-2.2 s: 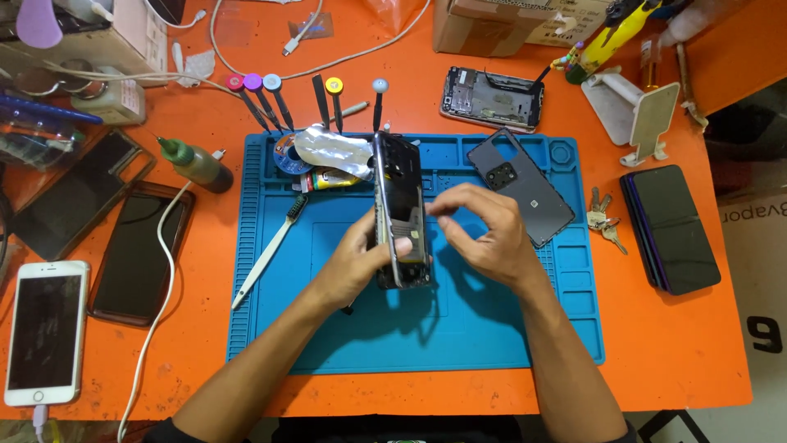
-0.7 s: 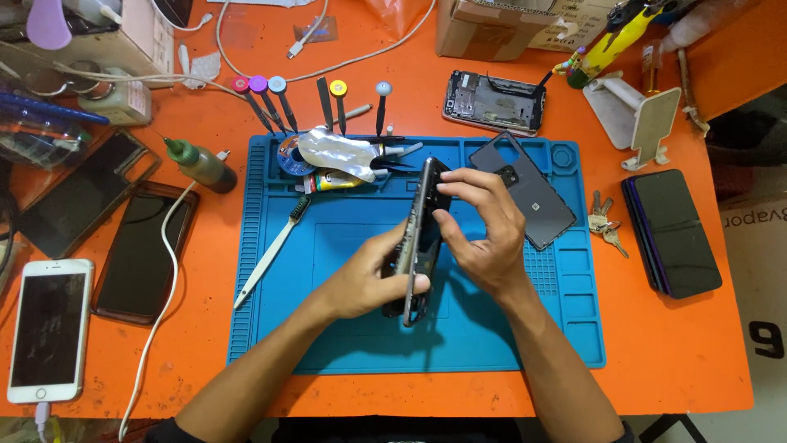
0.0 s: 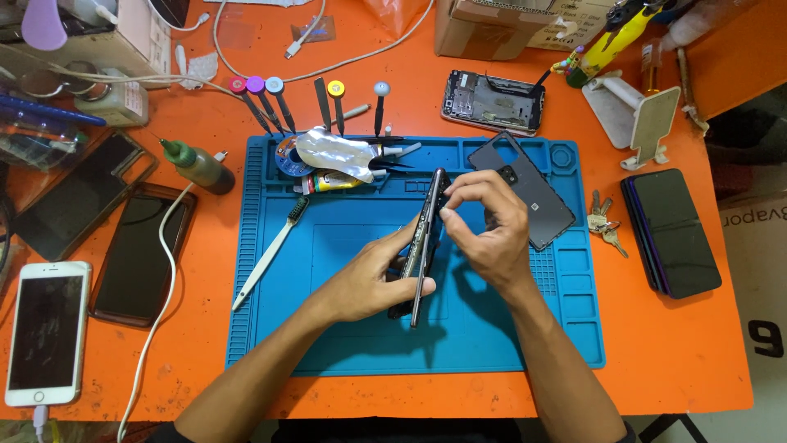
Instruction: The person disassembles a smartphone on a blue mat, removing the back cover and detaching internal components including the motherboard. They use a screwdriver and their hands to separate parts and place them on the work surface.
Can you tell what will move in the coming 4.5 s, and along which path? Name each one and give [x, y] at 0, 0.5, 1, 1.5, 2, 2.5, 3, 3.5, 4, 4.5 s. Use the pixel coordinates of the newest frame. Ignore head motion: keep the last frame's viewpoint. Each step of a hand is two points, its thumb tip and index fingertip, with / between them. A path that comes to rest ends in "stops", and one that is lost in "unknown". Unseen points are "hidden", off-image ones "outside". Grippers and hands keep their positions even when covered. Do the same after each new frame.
smartphone body with exposed battery: [421, 246] [379, 214] [400, 217] [420, 242] [422, 250] [423, 247] [422, 243] [417, 230] [391, 216] [383, 214]
black phone midframe: [428, 246] [385, 212] [404, 217] [427, 242] [433, 257] [434, 256] [434, 254] [433, 242] [395, 212] [386, 210]
left hand: [433, 286]/[432, 211] [393, 254]/[380, 186] [418, 258]/[402, 187] [423, 279]/[420, 193] [423, 292]/[433, 212] [415, 287]/[428, 214] [422, 290]/[429, 209] [411, 279]/[421, 200] [376, 232]/[414, 217] [350, 227]/[408, 220]
right hand: [444, 203]/[448, 206] [468, 186]/[469, 184] [445, 200]/[450, 188] [416, 231]/[437, 153] [452, 195]/[428, 169] [451, 196]/[424, 178] [458, 194]/[447, 175] [463, 193]/[453, 177] [449, 237]/[441, 224] [449, 234]/[440, 227]

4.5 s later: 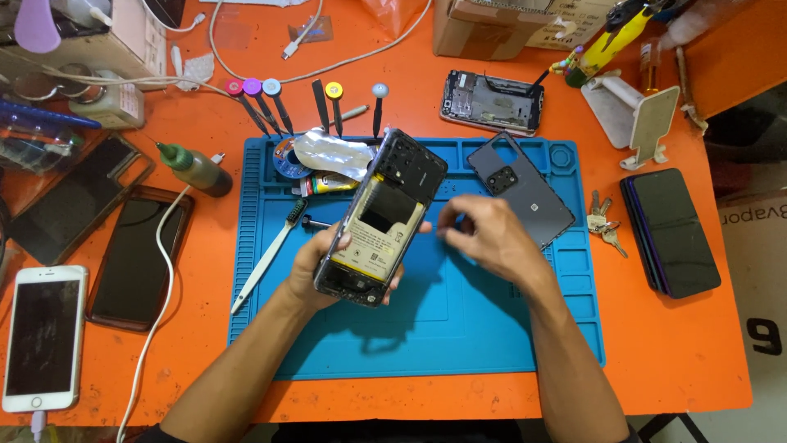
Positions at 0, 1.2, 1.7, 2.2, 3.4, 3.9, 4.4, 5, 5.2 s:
smartphone body with exposed battery: [382, 218] [399, 230] [419, 229] [415, 216] [408, 229] [397, 215] [395, 214] [378, 201] [381, 204]
black phone midframe: [385, 214] [399, 222] hidden hidden [453, 240] [467, 237] [465, 238] [525, 238] [529, 241]
left hand: [349, 232]/[407, 223] [380, 250]/[428, 227] [417, 279]/[426, 206] [391, 250]/[424, 207] [405, 259]/[418, 209] [379, 239]/[392, 185] [375, 233]/[385, 186] [363, 220]/[371, 174] [366, 220]/[374, 177]
right hand: [449, 235]/[440, 228] [450, 196]/[449, 170] [469, 195]/[457, 175] [479, 205]/[471, 183] [491, 177]/[480, 167] [515, 176]/[498, 160] [512, 178]/[497, 161] [550, 177]/[526, 168] [552, 180]/[526, 174]

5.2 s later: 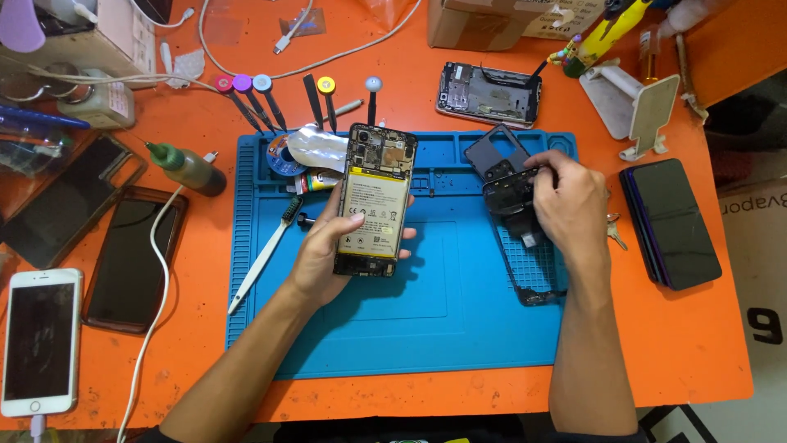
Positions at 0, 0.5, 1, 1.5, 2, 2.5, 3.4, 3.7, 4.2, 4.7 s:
smartphone body with exposed battery: [375, 201] [389, 214] [395, 219] [404, 230] [407, 255] [404, 255] [403, 259] [412, 261] [416, 262] [408, 260]
left hand: [360, 217]/[367, 173] [373, 227]/[386, 183] [381, 233]/[389, 184] [396, 239]/[398, 191] [386, 226]/[381, 209] [400, 236]/[399, 233] [375, 222]/[379, 220] [355, 204]/[360, 196] [366, 210]/[372, 195] [372, 216]/[383, 206]
right hand: [549, 173]/[522, 167] [438, 197]/[439, 180] [442, 188]/[445, 186] [410, 232]/[413, 221] [403, 229]/[406, 222] [401, 235]/[403, 230] [404, 240]/[397, 234] [418, 232]/[408, 200] [416, 224]/[404, 183] [411, 226]/[399, 192]

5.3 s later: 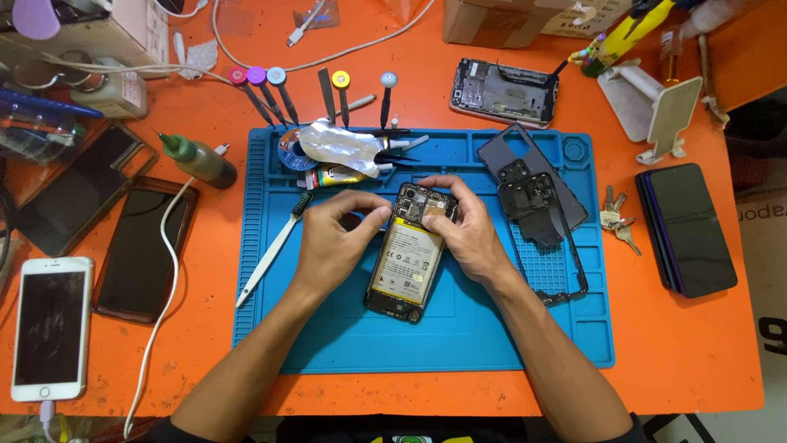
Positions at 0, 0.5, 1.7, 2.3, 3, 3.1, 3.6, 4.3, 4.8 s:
smartphone body with exposed battery: [411, 252] [411, 255] [409, 256] [408, 260] [410, 260] [410, 260] [409, 260] [437, 245] [436, 245]
black and silver screwdriver: [309, 243] [309, 243] [309, 243] [309, 243] [309, 243] [309, 243] [309, 243] [309, 243] [252, 276]
left hand: [384, 207]/[390, 205] [384, 212]/[389, 207] [397, 217]/[394, 195] [400, 226]/[396, 200] [400, 224]/[395, 206] [400, 222]/[397, 212] [392, 219]/[394, 217] [378, 206]/[383, 227] [319, 167]/[319, 177]
right hand: [421, 226]/[411, 184] [418, 220]/[416, 189] [414, 221]/[415, 190] [409, 221]/[420, 191] [411, 221]/[421, 191] [410, 221]/[421, 191] [410, 220]/[420, 191] [439, 205]/[449, 177] [440, 206]/[448, 179]

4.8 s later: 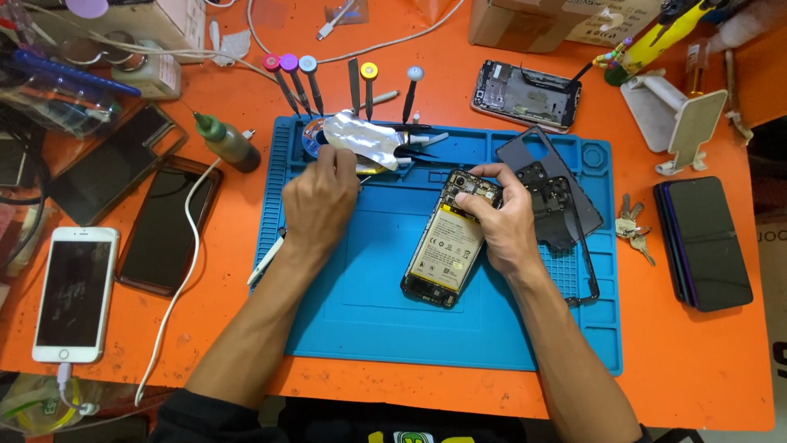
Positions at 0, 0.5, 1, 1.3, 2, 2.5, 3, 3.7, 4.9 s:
smartphone body with exposed battery: [451, 239] [454, 245] [451, 251] [443, 256] [443, 261] [461, 251] [446, 262] [443, 263] [452, 254]
black and silver screwdriver: [273, 252] [326, 203] stops
left hand: [342, 156]/[342, 165] [407, 209]/[412, 204] [412, 207]/[414, 205] [417, 209]/[424, 205] [416, 209]/[419, 210] [408, 204]/[409, 207] [424, 201]/[428, 194] [421, 207]/[422, 200] [409, 195]/[419, 188]
right hand: [458, 200]/[467, 175] [454, 204]/[463, 177] [444, 217]/[448, 185] [438, 221]/[436, 193] [438, 222]/[435, 194] [456, 213]/[452, 186] [440, 222]/[438, 193] [435, 223]/[435, 198] [448, 216]/[445, 191]

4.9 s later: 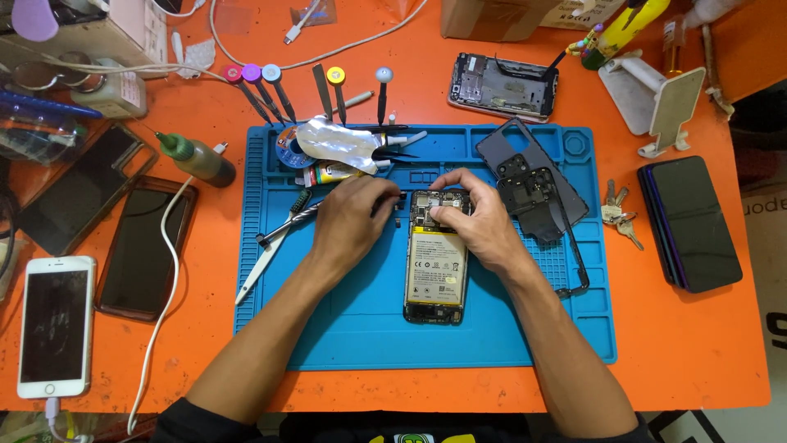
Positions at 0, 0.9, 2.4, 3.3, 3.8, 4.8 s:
smartphone body with exposed battery: [437, 256] [417, 222] [420, 229] stops
left hand: [390, 198]/[399, 190] [416, 223]/[424, 231] [427, 235]/[422, 260] [420, 243]/[433, 246] stops
right hand: [430, 218]/[425, 192] [446, 200]/[452, 155] [439, 192]/[437, 191] [438, 198]/[437, 194] [440, 198]/[440, 195] [428, 204]/[422, 201]

